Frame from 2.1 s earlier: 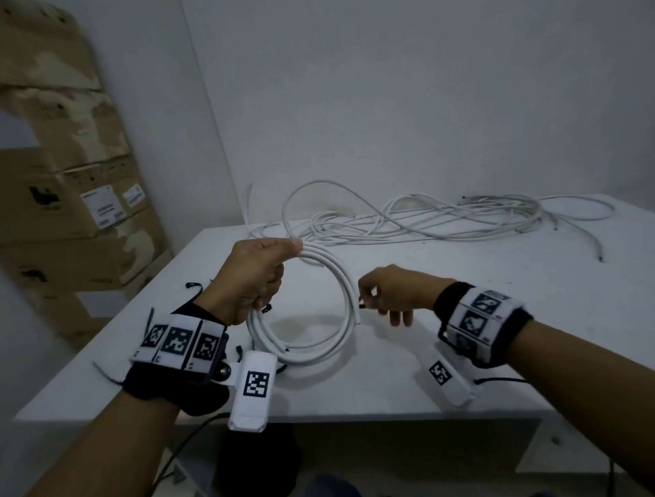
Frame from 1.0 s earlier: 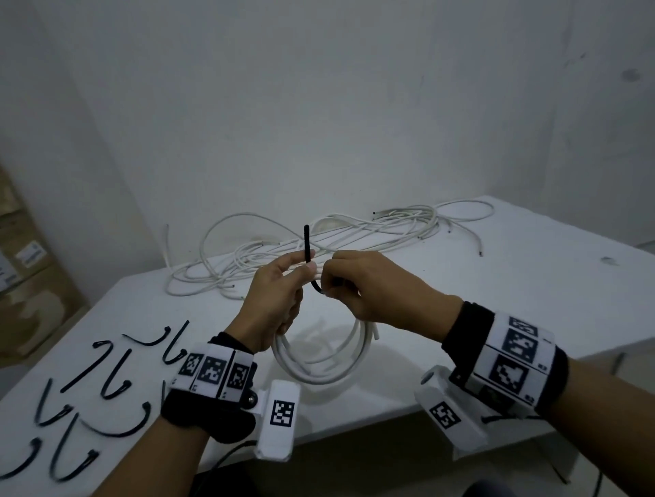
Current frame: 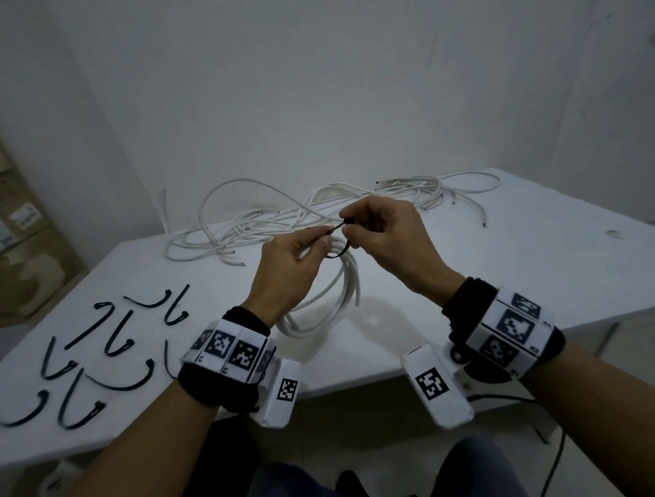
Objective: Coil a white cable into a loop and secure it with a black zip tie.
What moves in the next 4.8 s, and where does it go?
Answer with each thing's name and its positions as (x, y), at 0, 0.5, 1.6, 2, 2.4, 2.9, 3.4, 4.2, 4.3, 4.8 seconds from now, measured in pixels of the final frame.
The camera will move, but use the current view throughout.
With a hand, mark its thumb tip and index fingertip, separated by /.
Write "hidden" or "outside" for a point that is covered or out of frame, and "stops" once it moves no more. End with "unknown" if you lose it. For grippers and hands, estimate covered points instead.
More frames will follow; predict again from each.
white cable: (315, 328) (324, 330) (344, 353) (356, 359) (358, 373) (348, 351) (351, 339) (460, 305) (464, 306) (468, 308)
black zip tie: (341, 240) (348, 253) (342, 214) (350, 207) (353, 221) (327, 208) (322, 206) (422, 232) (425, 233) (430, 241)
left hand: (329, 235)/(341, 224) (339, 240)/(354, 231) (336, 225)/(345, 220) (348, 225)/(360, 235) (348, 238)/(360, 250) (327, 221)/(338, 231) (326, 218)/(332, 229) (452, 288)/(419, 254) (456, 287)/(426, 255) (454, 304)/(427, 265)
right hand: (344, 227)/(339, 217) (351, 242)/(346, 235) (339, 190)/(344, 194) (344, 192)/(360, 212) (347, 205)/(358, 227) (381, 260)/(391, 259) (378, 246)/(377, 258) (475, 247)/(476, 254) (475, 246)/(477, 254) (492, 267)/(483, 259)

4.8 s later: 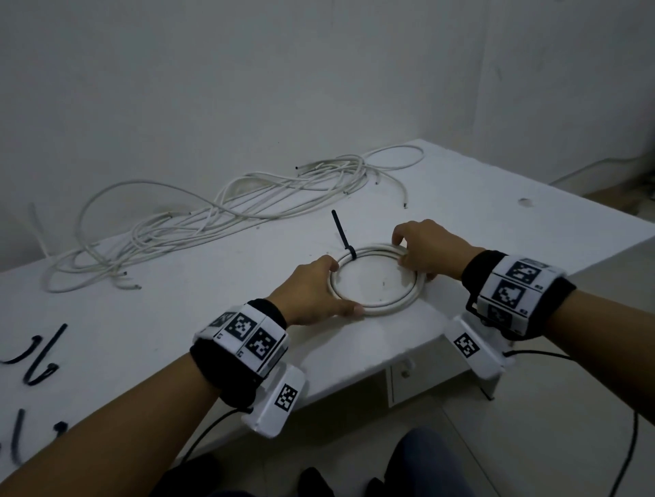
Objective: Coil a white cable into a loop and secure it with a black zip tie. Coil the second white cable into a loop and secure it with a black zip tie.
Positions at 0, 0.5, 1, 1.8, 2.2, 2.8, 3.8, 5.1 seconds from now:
white cable: (381, 309) (364, 309) stops
thick off-white cable: hidden hidden (289, 205) (287, 46) outside (253, 77) (248, 117) (194, 280)
left hand: (365, 308)/(339, 264) (314, 232)/(299, 225) (254, 231)/(250, 223) (199, 92)/(199, 125) (219, 71)/(232, 102) (193, 127)/(180, 153) (168, 123)/(184, 113) (80, 179)/(104, 201)
right hand: (406, 257)/(399, 248) (375, 195)/(374, 196) (340, 207)/(339, 196) (327, 72)/(356, 83) outside/(414, 19) (308, 129)/(333, 91) (263, 132)/(271, 147) (250, 278)/(245, 305)

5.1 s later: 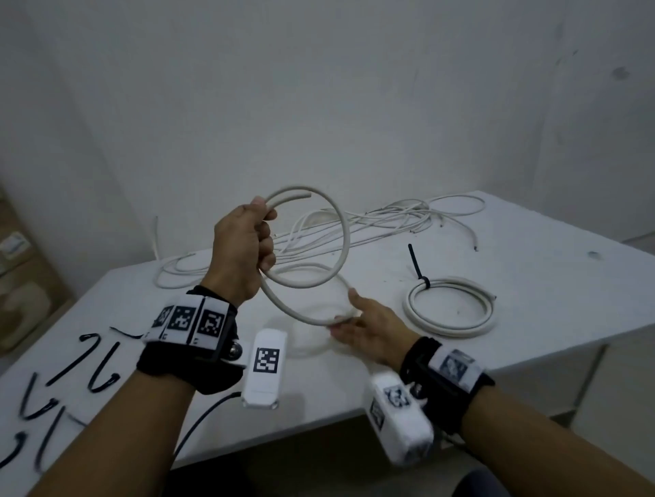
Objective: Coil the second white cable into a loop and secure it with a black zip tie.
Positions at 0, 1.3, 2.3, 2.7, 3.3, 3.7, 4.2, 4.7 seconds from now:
thick off-white cable: (312, 284) (358, 338) (353, 308) (339, 298) (306, 287) (326, 326) (334, 342) (340, 346)
left hand: (260, 199)/(272, 216) (330, 236)/(335, 241) (335, 214)/(326, 228) (308, 191)/(323, 214) (247, 202)/(266, 220) (282, 229)/(294, 251) (294, 246)/(307, 268) (303, 250)/(313, 272)
right hand: (347, 290)/(338, 313) (375, 233)/(362, 229) (365, 207)/(369, 223) (346, 193)/(352, 206) (372, 286)/(370, 285) (370, 266)/(360, 259) (361, 271)/(364, 274) (370, 267)/(376, 269)

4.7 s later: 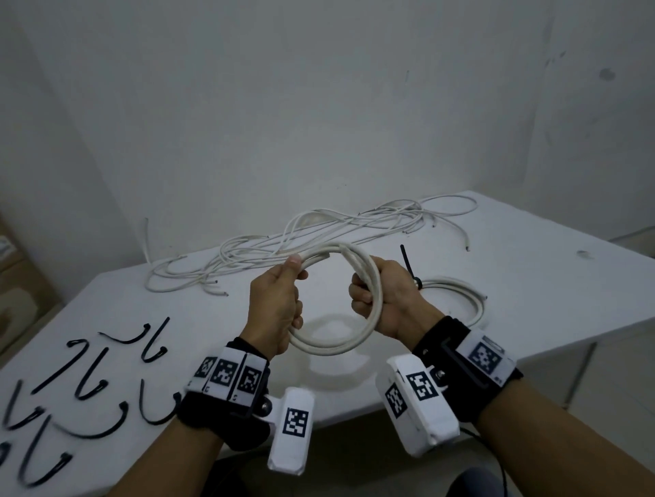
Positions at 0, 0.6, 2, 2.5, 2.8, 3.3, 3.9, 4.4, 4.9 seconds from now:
thick off-white cable: (332, 348) (337, 388) (256, 375) (234, 376) (205, 383) (107, 401) (121, 408) (151, 397) (135, 412)
black zip tie: (152, 421) (152, 421) (152, 421) (152, 421) (152, 421) (152, 421) (179, 390) (202, 392) (187, 394)
left hand: (293, 253)/(304, 274) (324, 268)/(329, 287) (192, 283)/(224, 309) (182, 279)/(194, 304) (148, 281)/(169, 304) (60, 300)/(54, 314) (79, 297)/(69, 314) (112, 289)/(107, 302) (101, 296)/(86, 314)
right hand: (361, 269)/(367, 271) (324, 297)/(336, 290) (271, 299)/(289, 303) (228, 288)/(245, 291) (212, 290)/(222, 301) (187, 386)/(179, 376) (210, 381)/(219, 377) (231, 364)/(252, 357) (231, 369)/(237, 368)

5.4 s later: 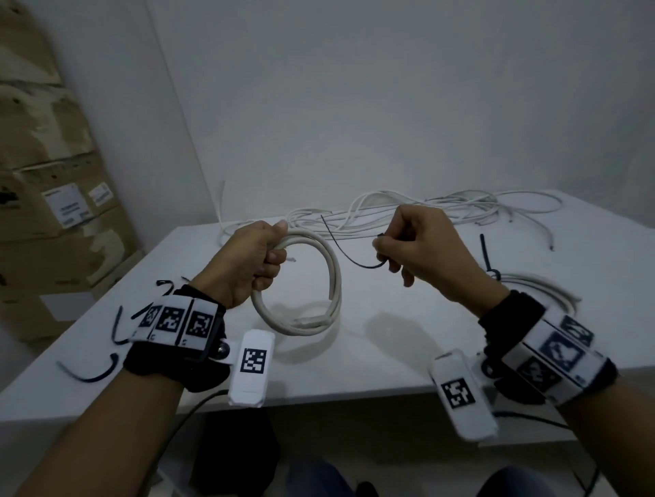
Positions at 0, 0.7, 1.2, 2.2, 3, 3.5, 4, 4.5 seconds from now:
thick off-white cable: (299, 328) (366, 316) (378, 324) (384, 315) (393, 325) (405, 342) (402, 347) (420, 369)
black zip tie: (348, 256) (379, 240) (390, 219) (426, 253) (427, 274) (441, 221) (436, 219) (435, 217)
left hand: (284, 219)/(276, 236) (368, 220)/(377, 228) (388, 219)/(402, 222) (417, 229)/(429, 248) (429, 243)/(447, 263) (443, 246)/(443, 260) (441, 231)/(447, 239) (448, 234)/(437, 239)
right hand: (379, 244)/(394, 247) (403, 235)/(421, 247) (418, 231)/(435, 239) (439, 226)/(439, 228) (432, 241)/(439, 243) (455, 177)/(474, 189) (440, 205)/(444, 217) (448, 195)/(453, 211)

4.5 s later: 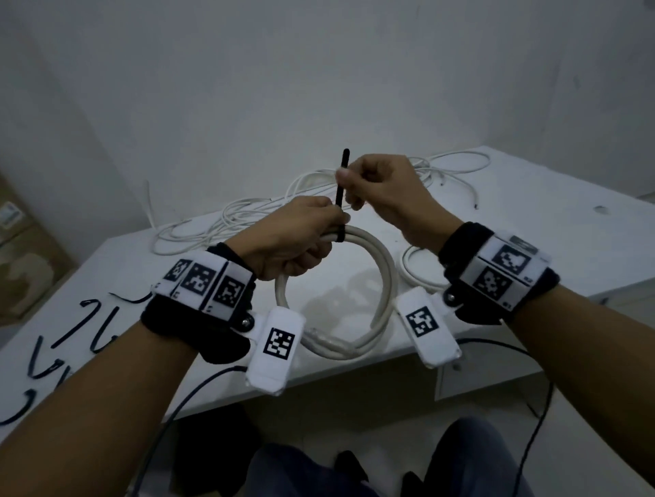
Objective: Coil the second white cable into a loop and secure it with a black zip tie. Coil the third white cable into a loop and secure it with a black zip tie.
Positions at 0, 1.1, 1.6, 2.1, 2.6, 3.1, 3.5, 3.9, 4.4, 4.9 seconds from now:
thick off-white cable: (338, 350) (349, 310) stops
black zip tie: (341, 195) (334, 249) stops
thin white cable: hidden hidden hidden hidden (344, 185) (347, 33) (342, 23) (357, 40) outside (326, 50)
left hand: (344, 213)/(329, 220) (323, 285)/(319, 256) (322, 240)/(317, 231) (310, 207)/(305, 207) (307, 203)/(301, 201) (278, 153)/(257, 132) (303, 139)/(304, 150) (212, 133)/(213, 157) (264, 129)/(273, 152) (260, 155)/(284, 172)
right hand: (338, 172)/(346, 189) (370, 266)/(380, 256) (410, 227)/(410, 234) (387, 181)/(384, 182) (390, 181)/(395, 182) outside outside (485, 13)/(481, 4) (444, 36)/(443, 43) (399, 135)/(399, 140)

